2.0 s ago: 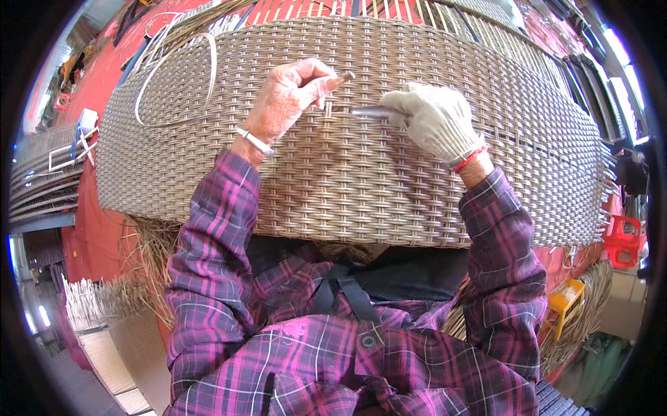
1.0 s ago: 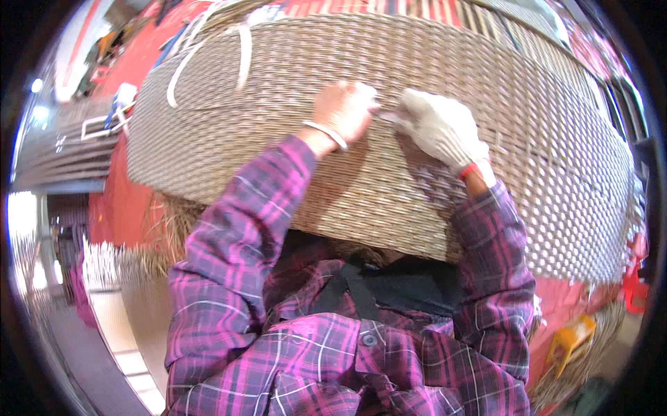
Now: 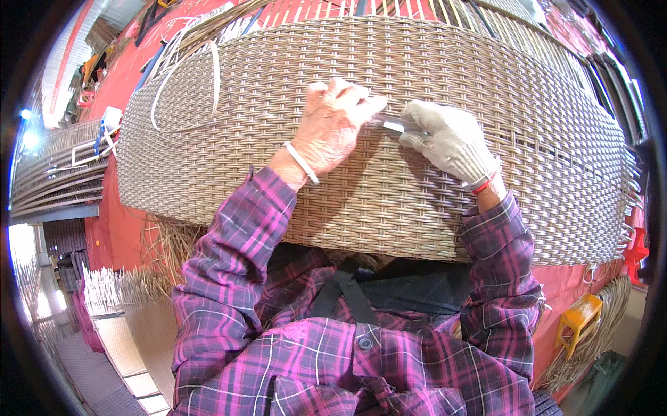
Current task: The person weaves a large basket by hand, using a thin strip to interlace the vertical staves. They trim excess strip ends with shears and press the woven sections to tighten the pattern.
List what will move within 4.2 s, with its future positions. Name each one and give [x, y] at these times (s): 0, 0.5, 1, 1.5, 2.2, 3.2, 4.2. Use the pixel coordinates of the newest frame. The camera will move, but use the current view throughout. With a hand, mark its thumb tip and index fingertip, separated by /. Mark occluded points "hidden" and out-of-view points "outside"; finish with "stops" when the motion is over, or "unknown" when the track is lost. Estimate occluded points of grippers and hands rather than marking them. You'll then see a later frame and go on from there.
orange-handled metal shears: [398, 126] [450, 133] [441, 124] [421, 123] [411, 121] [419, 125] [446, 190]
left hand: [361, 115]/[376, 104] [414, 117]/[419, 111] [362, 104]/[359, 110] [367, 113]/[353, 123] [370, 114]/[357, 110] [392, 117]/[404, 107] [405, 109]/[409, 107]
right hand: [403, 138]/[412, 123] [466, 144]/[468, 137] [471, 132]/[464, 119] [424, 127]/[431, 116] [401, 121]/[414, 110] [417, 130]/[427, 118] [413, 131]/[408, 102]

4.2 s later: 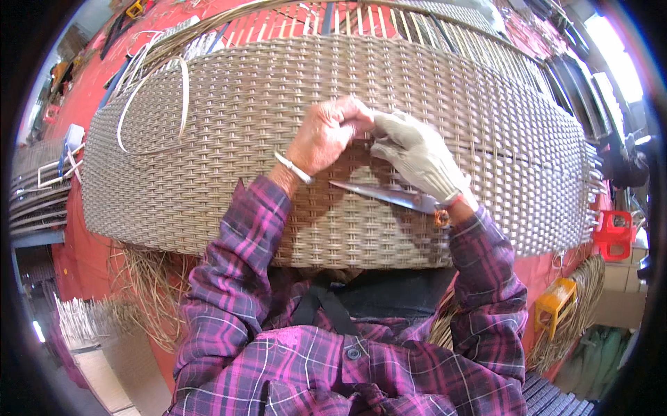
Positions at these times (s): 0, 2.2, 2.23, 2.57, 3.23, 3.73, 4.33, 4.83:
long thin rattan strip: [120, 127] [170, 185] [169, 184] [156, 134] [144, 138] [152, 144] [429, 148] [433, 148]
large woven wicker panel: [349, 156] [349, 156] [349, 156] [349, 156] [349, 156] [349, 156] [349, 156] [319, 140]
left hand: [367, 126]/[372, 124] [161, 216]/[152, 213] [162, 215]/[153, 212] [142, 128]/[143, 121] [120, 145]/[126, 148] [260, 198]/[267, 179] [262, 241]/[261, 226] [268, 239]/[273, 242]
right hand: [376, 147]/[371, 119] [401, 138]/[400, 132] [399, 138]/[400, 132] [401, 152]/[411, 146] [364, 168]/[355, 156] [396, 170]/[410, 165] [500, 201]/[508, 207] [481, 202]/[484, 200]

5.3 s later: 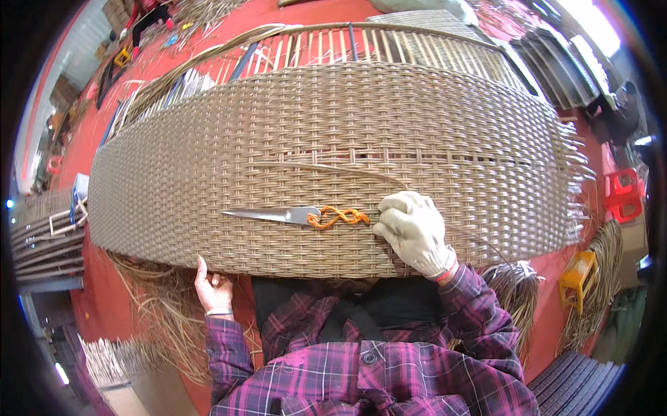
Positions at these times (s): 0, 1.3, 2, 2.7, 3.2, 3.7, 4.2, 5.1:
orange-handled metal shears: [300, 215] [300, 215] [300, 215] [324, 205] [317, 176] [317, 161] [316, 164] [284, 165]
long thin rattan strip: [360, 174] [167, 221] [151, 251] [164, 275] [147, 250] [141, 253] [141, 256] [123, 226]
large woven wicker panel: [307, 166] [264, 183] stops
left hand: [195, 257]/[202, 254] [172, 232]/[166, 239] [268, 243]/[273, 234] [273, 217]/[271, 212] [256, 157]/[256, 152] [254, 160]/[256, 156] [250, 161]/[252, 158] [242, 170]/[236, 175]
right hand: [376, 229]/[389, 225] [399, 230]/[411, 230] [278, 243]/[283, 234] [339, 208]/[333, 201] [331, 190]/[324, 166] [330, 168]/[324, 154] [320, 175]/[328, 161] [285, 172]/[299, 161]

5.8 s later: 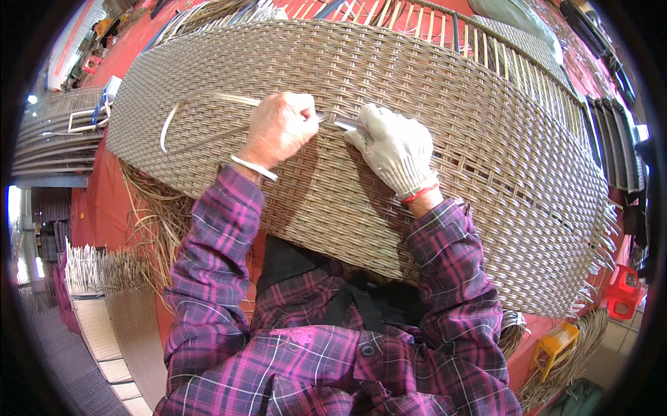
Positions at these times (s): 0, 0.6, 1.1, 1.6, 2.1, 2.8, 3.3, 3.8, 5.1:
orange-handled metal shears: [350, 124] [351, 126] [356, 125] [423, 134] [423, 150] [383, 135] [381, 140] [437, 156] [416, 145]
long thin rattan strip: [164, 133] [167, 122] [177, 88] [240, 53] [220, 66] [229, 58] [212, 57] [172, 29] [238, 45]
left hand: [315, 118]/[307, 120] [332, 118]/[324, 117] [333, 131]/[339, 116] [401, 143]/[402, 136] [340, 129]/[337, 128] [343, 120]/[334, 122] [334, 124]/[340, 119] [383, 137]/[401, 126] [375, 132]/[363, 130]
right hand: [347, 133]/[365, 126] [354, 135]/[349, 112] [382, 139]/[359, 118] [451, 176]/[442, 146] [435, 165]/[436, 150] [381, 139]/[395, 128] [380, 146]/[395, 133] [450, 168]/[459, 166] [414, 149]/[430, 143]

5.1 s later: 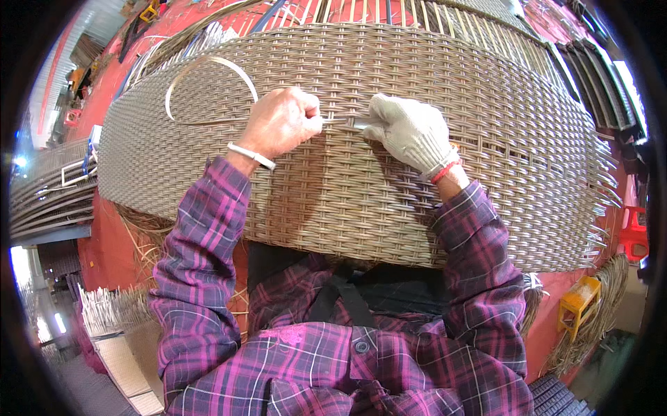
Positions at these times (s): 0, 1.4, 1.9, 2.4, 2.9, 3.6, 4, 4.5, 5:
orange-handled metal shears: [364, 123] [447, 138] [440, 131] [408, 131] [404, 130] [407, 129] [410, 130] [415, 132] [483, 150]
long thin rattan strip: [177, 78] [191, 80] [194, 84] [205, 78] [214, 76] [214, 77] [210, 77] [209, 78] [216, 77]
left hand: [318, 120]/[307, 122] [395, 114]/[399, 117] [400, 139]/[412, 132] [394, 140]/[385, 139] [354, 131]/[335, 131] [355, 116]/[336, 115] [364, 123]/[349, 120] [379, 122]/[389, 109] [399, 121]/[408, 121]
right hand: [361, 128]/[378, 117] [466, 148]/[472, 144] [456, 139]/[454, 131] [410, 131]/[417, 122] [407, 132]/[416, 121] [412, 138]/[420, 126] [418, 139]/[423, 124] [420, 142]/[424, 126] [483, 165]/[487, 153]

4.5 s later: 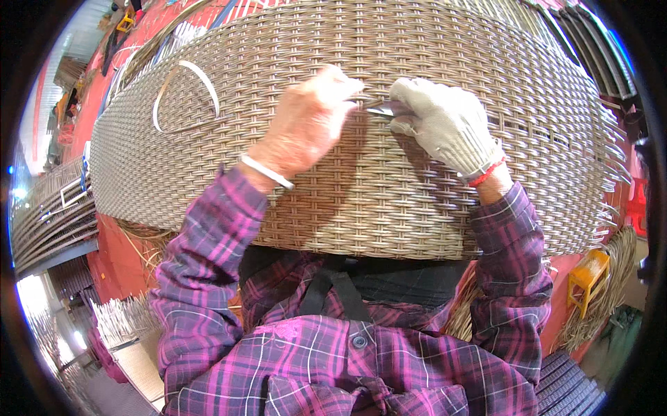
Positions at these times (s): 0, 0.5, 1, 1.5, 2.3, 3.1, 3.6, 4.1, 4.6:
orange-handled metal shears: [392, 109] [473, 123] [479, 127] [471, 121] [420, 108] [421, 108] [420, 109] [425, 110] [432, 110]
long thin rattan strip: [163, 89] [167, 88] [186, 83] [182, 82] [188, 83] [202, 79] [194, 84] [189, 85] [183, 88]
left hand: [350, 102]/[359, 87] [373, 98]/[383, 98] [471, 131]/[474, 118] [368, 86]/[373, 93] [366, 99]/[353, 103] [367, 96]/[357, 102] [375, 99]/[360, 102] [380, 103]/[381, 100] [394, 103]/[392, 96]
right hand: [398, 120]/[401, 101] [474, 139]/[478, 125] [482, 136]/[488, 117] [489, 137]/[483, 109] [420, 114]/[430, 103] [423, 116]/[431, 106] [426, 119]/[429, 100] [440, 109]/[438, 105] [438, 119]/[446, 105]

